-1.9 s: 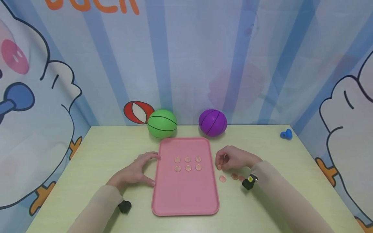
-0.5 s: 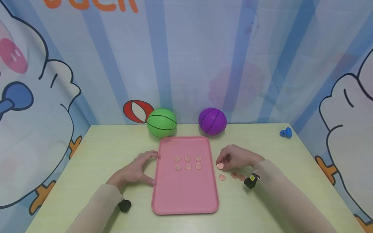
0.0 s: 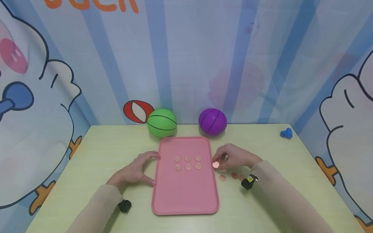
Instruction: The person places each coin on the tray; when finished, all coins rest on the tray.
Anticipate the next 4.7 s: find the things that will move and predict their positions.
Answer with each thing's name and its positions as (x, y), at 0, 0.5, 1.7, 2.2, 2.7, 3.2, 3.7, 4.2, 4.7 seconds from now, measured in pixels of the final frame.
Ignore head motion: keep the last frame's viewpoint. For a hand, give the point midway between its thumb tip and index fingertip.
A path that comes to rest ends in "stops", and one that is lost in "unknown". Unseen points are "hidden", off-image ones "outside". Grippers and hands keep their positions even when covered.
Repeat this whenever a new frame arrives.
copper coin: (216, 165) (205, 165) (183, 176) (181, 177) (178, 177) stops
right hand: (212, 162) (202, 162) (182, 173) (182, 173) (180, 173) (178, 173) (183, 167) (200, 163) (217, 164)

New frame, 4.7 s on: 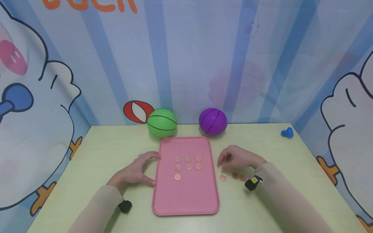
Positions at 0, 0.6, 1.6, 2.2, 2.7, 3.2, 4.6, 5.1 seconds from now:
copper coin: (223, 178) (223, 178) (223, 176) (223, 176) (223, 175) (223, 175) (222, 170) (222, 171)
right hand: (217, 164) (218, 171) (220, 171) (220, 171) (220, 171) (221, 172) (218, 168) (218, 168)

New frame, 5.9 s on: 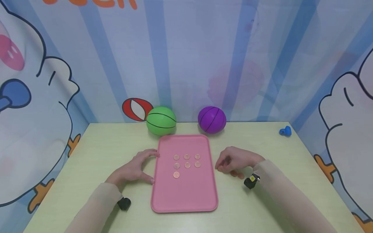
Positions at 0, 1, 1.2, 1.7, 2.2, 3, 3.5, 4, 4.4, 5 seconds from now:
copper coin: (220, 168) (218, 165) (213, 163) (199, 166) (191, 171) (189, 174) stops
right hand: (216, 166) (215, 163) (210, 160) (197, 163) (190, 169) (189, 169) (187, 169) (188, 168) (198, 162) (223, 166)

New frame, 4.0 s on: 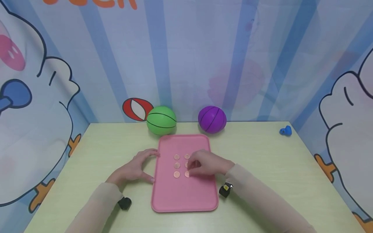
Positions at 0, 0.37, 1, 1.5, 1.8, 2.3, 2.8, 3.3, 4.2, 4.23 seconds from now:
right hand: (188, 167) (198, 162) (224, 165) stops

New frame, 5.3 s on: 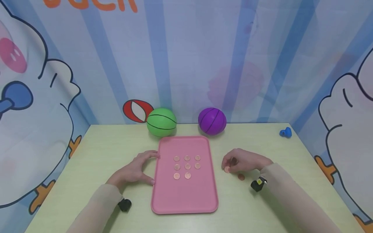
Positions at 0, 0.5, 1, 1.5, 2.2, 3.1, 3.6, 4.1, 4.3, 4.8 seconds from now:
copper coin: (227, 170) (227, 170) (227, 170) (222, 167) (208, 165) (200, 173) stops
right hand: (222, 167) (222, 168) (223, 168) (218, 165) (205, 163) (199, 169) (199, 170) (198, 170) (197, 170) (202, 164)

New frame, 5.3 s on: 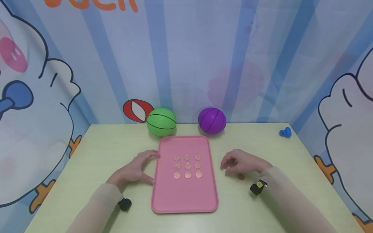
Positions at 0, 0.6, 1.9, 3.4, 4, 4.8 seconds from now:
copper coin: (241, 177) (241, 177) (239, 175) (231, 174) (230, 170) (230, 170)
right hand: (221, 167) (233, 171) (235, 172) (229, 169) (227, 167) (225, 167)

